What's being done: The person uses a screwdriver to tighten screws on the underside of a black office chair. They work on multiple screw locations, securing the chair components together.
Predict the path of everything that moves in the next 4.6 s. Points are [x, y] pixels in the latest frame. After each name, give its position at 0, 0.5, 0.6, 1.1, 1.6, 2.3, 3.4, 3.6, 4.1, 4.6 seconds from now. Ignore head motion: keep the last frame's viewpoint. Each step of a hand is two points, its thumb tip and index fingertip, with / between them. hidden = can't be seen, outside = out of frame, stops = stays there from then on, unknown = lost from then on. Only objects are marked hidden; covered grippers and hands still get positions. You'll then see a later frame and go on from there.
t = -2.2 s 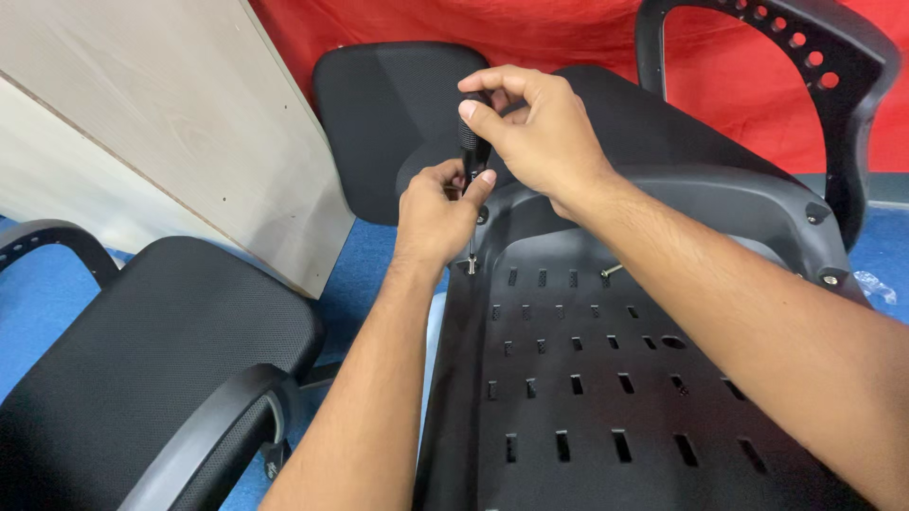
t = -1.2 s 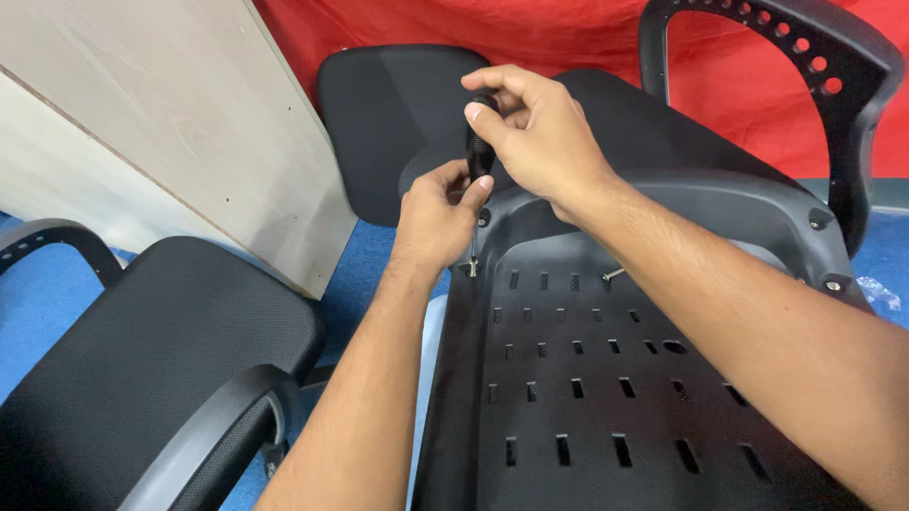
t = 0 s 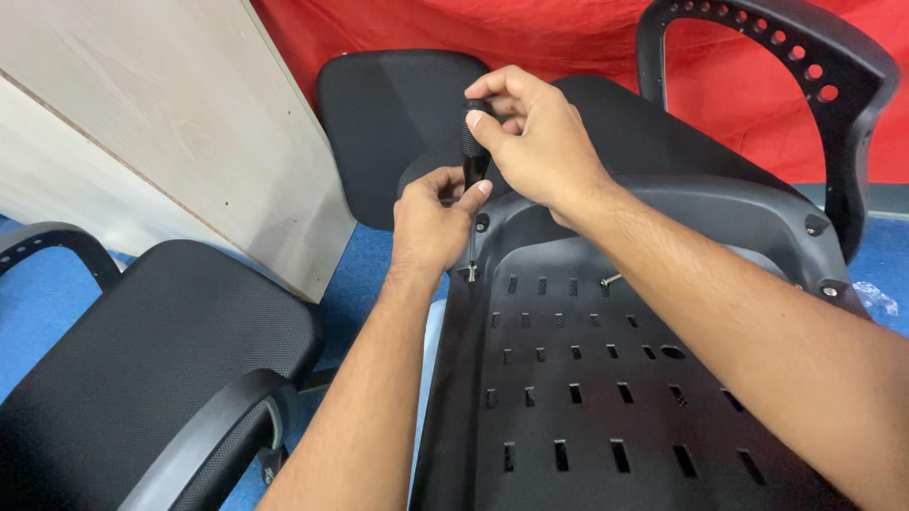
right hand: [471, 123]/[471, 98] [463, 127]/[464, 106] [467, 123]/[463, 103] [467, 121]/[473, 98] [473, 122]/[467, 101] [463, 123]/[466, 104] [468, 121]/[464, 102] [472, 118]/[460, 100] [459, 123]/[453, 110] [469, 116]/[459, 97]

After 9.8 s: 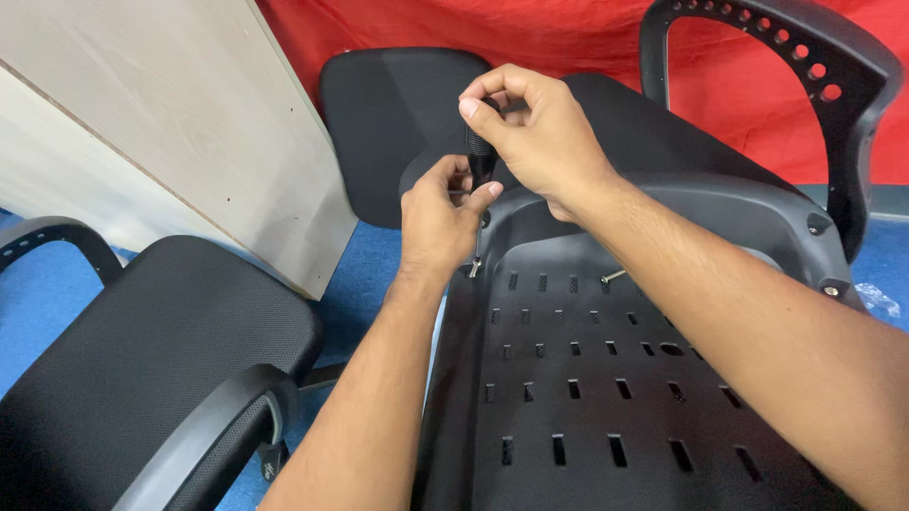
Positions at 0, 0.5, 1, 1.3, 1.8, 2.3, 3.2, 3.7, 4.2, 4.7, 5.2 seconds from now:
black-handled screwdriver: [481, 169] [490, 175] [498, 173] [496, 172] [506, 171] [502, 169] [506, 176] [502, 183] [493, 180] [487, 178] [484, 177]
left hand: [502, 188]/[479, 176] [510, 194]/[491, 183] [520, 194]/[499, 177] [522, 198]/[489, 183] [513, 194]/[498, 173] [523, 195]/[492, 182] [482, 272]/[475, 264] [481, 269]/[471, 261] [482, 269]/[468, 267] stops
right hand: [466, 109]/[462, 105] [495, 104]/[478, 101] [486, 89]/[507, 103] [497, 92]/[507, 95] [521, 81]/[515, 79] [495, 98]/[510, 101] [512, 98]/[514, 97] [490, 118]/[510, 97] [494, 109]/[485, 91] [487, 122]/[489, 82] [481, 124]/[480, 87]

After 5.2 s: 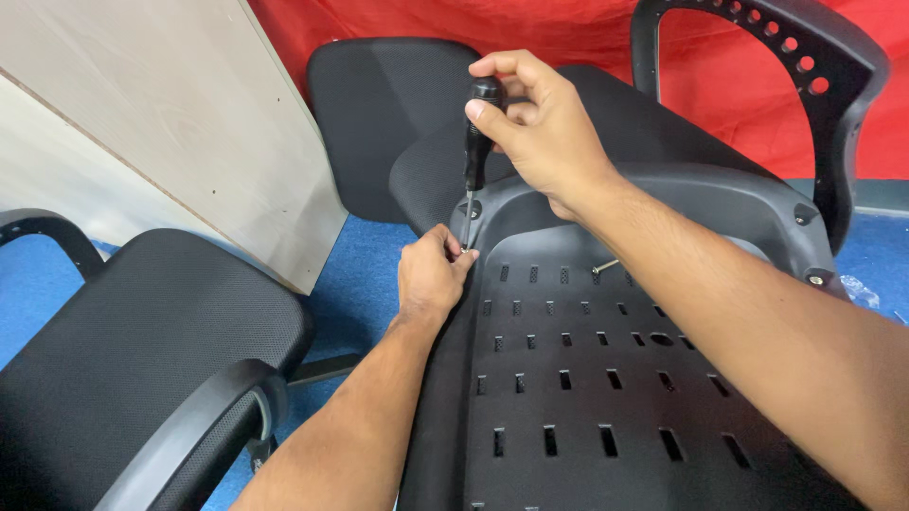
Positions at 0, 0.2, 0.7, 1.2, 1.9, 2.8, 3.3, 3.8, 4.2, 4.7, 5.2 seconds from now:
black-handled screwdriver: [476, 165] [488, 154] [535, 122] [639, 153] [713, 250] [692, 242] [537, 173] [478, 142] [546, 143] [787, 128] outside
silver screw: [464, 255] [469, 250] [502, 242] [549, 228] [608, 216] [620, 257] stops
left hand: [474, 254]/[453, 258] [477, 250]/[456, 254] [505, 242]/[497, 242] [551, 216]/[547, 202] [601, 209]/[602, 211] [602, 231]/[599, 222] [531, 171]/[537, 162] [490, 157]/[493, 146] [576, 157]/[553, 151] [760, 189]/[763, 161] [892, 232]/[896, 196]
right hand: [473, 111]/[472, 73] [498, 93]/[500, 50] [559, 39]/[559, 14] [590, 59]/[567, 67] [614, 225]/[613, 224] [600, 216]/[611, 214] [499, 75]/[503, 94] [452, 87]/[457, 63] [533, 92]/[532, 58] [814, 40]/[816, 15] outside

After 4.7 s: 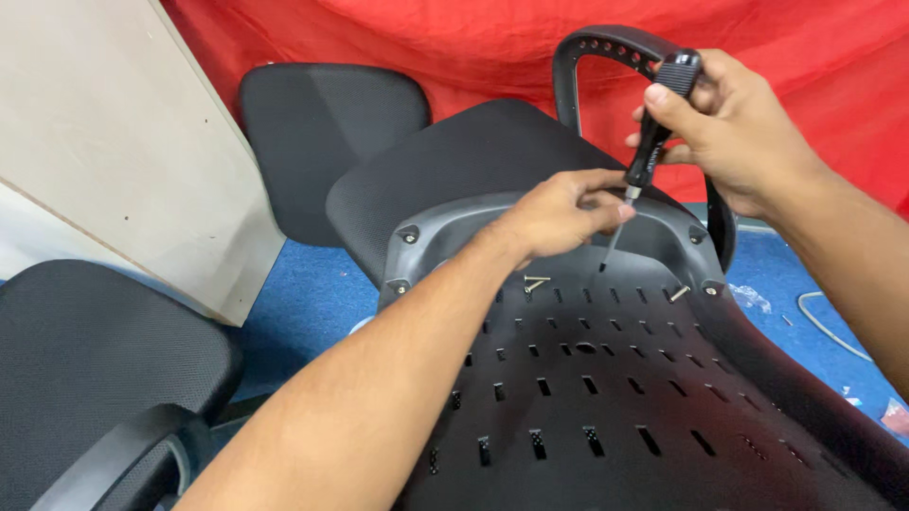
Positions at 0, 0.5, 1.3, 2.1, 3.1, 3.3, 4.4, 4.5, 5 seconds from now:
black-handled screwdriver: [643, 163] [745, 182] [802, 213] [809, 337] [808, 374] [807, 379] [726, 204] [720, 205] [701, 208]
black slotted chair backrest: [571, 361] [571, 361] [545, 364] [542, 358] [512, 356] [511, 355] [517, 350] stops
left hand: [629, 214]/[631, 189] [729, 248]/[732, 217] [614, 233]/[611, 174] [602, 223]/[601, 182] [585, 233]/[589, 194] [582, 233]/[584, 196] [700, 241]/[710, 231] [700, 236]/[707, 226] [689, 240]/[677, 240]
right hand: [652, 93]/[653, 73] [763, 119]/[770, 89] [843, 121]/[832, 133] [719, 314]/[724, 312] [694, 333]/[695, 329] [693, 333]/[699, 333] [752, 137]/[734, 152] [743, 138]/[727, 153] [717, 152]/[726, 145]

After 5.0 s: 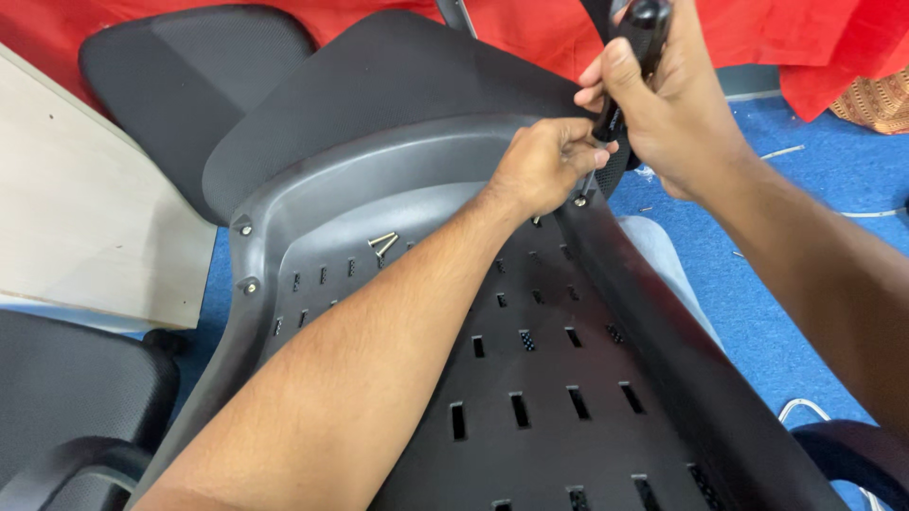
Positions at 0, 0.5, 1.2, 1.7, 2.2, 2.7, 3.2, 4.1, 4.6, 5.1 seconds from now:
black-handled screwdriver: [611, 116] [606, 123] [591, 115] [589, 113] [591, 110] [590, 110] [588, 109] [588, 106] [582, 103] [578, 102]
left hand: [608, 156]/[597, 158] [601, 163]/[596, 156] [608, 115]/[603, 95] [616, 116]/[598, 106] [607, 118]/[602, 101] [606, 120]/[602, 101] [608, 122]/[592, 104] [617, 119]/[583, 115] [606, 120]/[589, 112] [607, 117]/[575, 113]
right hand: [610, 44]/[621, 32] [600, 62]/[609, 31] [577, 68]/[574, 38] [565, 57]/[587, 12] [578, 51]/[589, 5] [580, 47]/[588, 6] [587, 42]/[578, 5] [585, 32]/outside [587, 24]/[577, 2] [570, 23]/[561, 9]

